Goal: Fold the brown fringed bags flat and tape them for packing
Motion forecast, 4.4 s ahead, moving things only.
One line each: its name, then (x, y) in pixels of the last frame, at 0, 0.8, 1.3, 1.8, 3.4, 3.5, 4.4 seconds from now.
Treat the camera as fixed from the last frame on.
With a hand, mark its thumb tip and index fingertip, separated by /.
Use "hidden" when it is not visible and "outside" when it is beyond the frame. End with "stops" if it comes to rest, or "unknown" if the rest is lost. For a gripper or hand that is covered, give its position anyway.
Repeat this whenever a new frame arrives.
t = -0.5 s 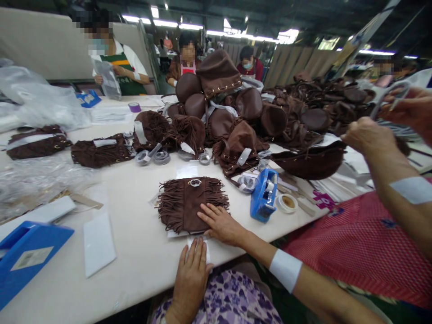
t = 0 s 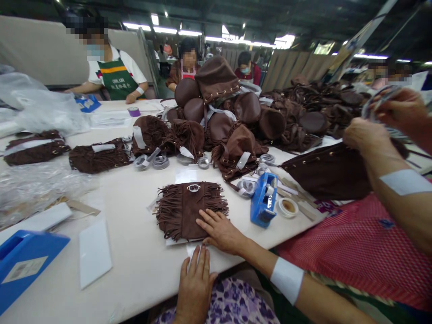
translucent wrapping strip: (194, 250) (194, 250) (194, 250) (194, 250) (194, 250) (194, 250) (200, 287)
left hand: (210, 268)/(210, 253) (203, 241)/(200, 218) unknown
right hand: (203, 242)/(197, 221) (211, 222)/(203, 208) (227, 176)/(223, 172) (202, 199)/(191, 191) unknown

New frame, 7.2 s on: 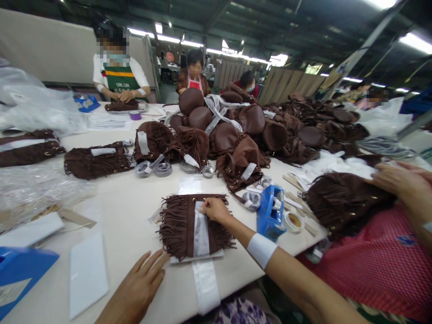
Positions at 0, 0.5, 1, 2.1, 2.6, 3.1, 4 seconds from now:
translucent wrapping strip: (201, 234) (201, 234) (201, 233) (203, 220) (204, 226) (205, 232) (204, 245)
left hand: (148, 278)/(162, 273) (187, 223)/(195, 204) (185, 226)/(193, 208) (188, 223)/(202, 210) unknown
right hand: (199, 211)/(203, 211) (201, 211)/(204, 210) (201, 208)/(203, 208) (199, 183)/(198, 173) (200, 187)/(200, 175) (200, 183)/(200, 185) (222, 309)/(215, 300)

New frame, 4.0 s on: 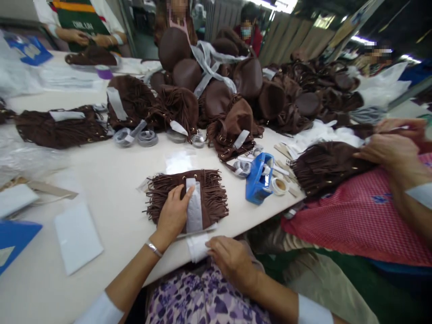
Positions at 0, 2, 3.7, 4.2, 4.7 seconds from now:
translucent wrapping strip: (194, 209) (208, 237) (193, 205) (194, 211) (196, 216)
right hand: (211, 256)/(205, 250) (190, 257)/(188, 250) (192, 182)/(192, 178) unknown

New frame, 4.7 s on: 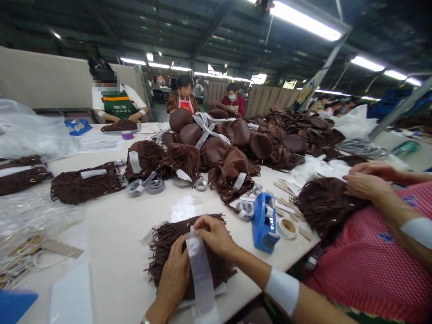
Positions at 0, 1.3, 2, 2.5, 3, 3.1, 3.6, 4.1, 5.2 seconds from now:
translucent wrapping strip: (201, 274) (199, 245) (200, 249) (200, 246) (198, 262) (198, 264) (198, 260) stops
right hand: (199, 236)/(196, 233) (198, 198)/(197, 197) (190, 200)/(192, 196) (185, 198)/(183, 194) (187, 210)/(178, 203) (192, 218)/(186, 216) (197, 232)/(193, 233) (198, 249)/(195, 252) (202, 253)/(197, 256)

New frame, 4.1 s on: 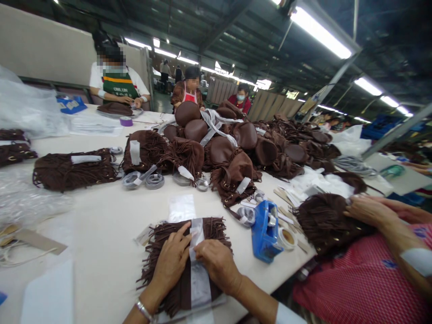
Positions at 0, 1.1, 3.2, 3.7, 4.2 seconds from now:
translucent wrapping strip: (199, 268) (200, 266) (199, 235) (200, 241) (201, 256)
right hand: (200, 256)/(197, 259) (205, 261)/(199, 264) (193, 211)/(187, 214) (190, 226)/(191, 224) (182, 226)/(187, 222)

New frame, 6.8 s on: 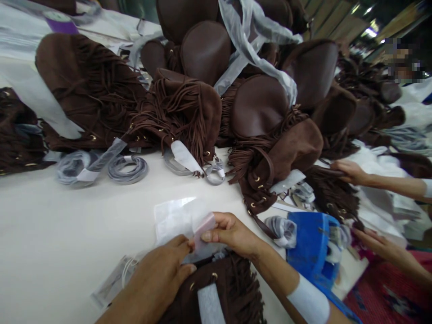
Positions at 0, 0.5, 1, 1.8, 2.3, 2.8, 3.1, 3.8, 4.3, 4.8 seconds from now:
brown fringed bag: (213, 293) (212, 294) (215, 291) (206, 309) outside stops
translucent wrapping strip: (203, 229) (207, 226) (195, 232) (195, 232) (195, 239) (194, 241) (204, 249) outside outside outside
left hand: (187, 260)/(196, 258) (188, 249)/(186, 260) (185, 252)/(185, 259) (192, 254)/(187, 266) (191, 292)/(187, 258) outside outside outside outside outside
right hand: (205, 240)/(198, 235) (222, 230)/(216, 217) (245, 262)/(220, 260) (215, 288)/(209, 270) (209, 254)/(216, 230) (203, 257)/(201, 230) (217, 301)/(213, 254) outside outside outside

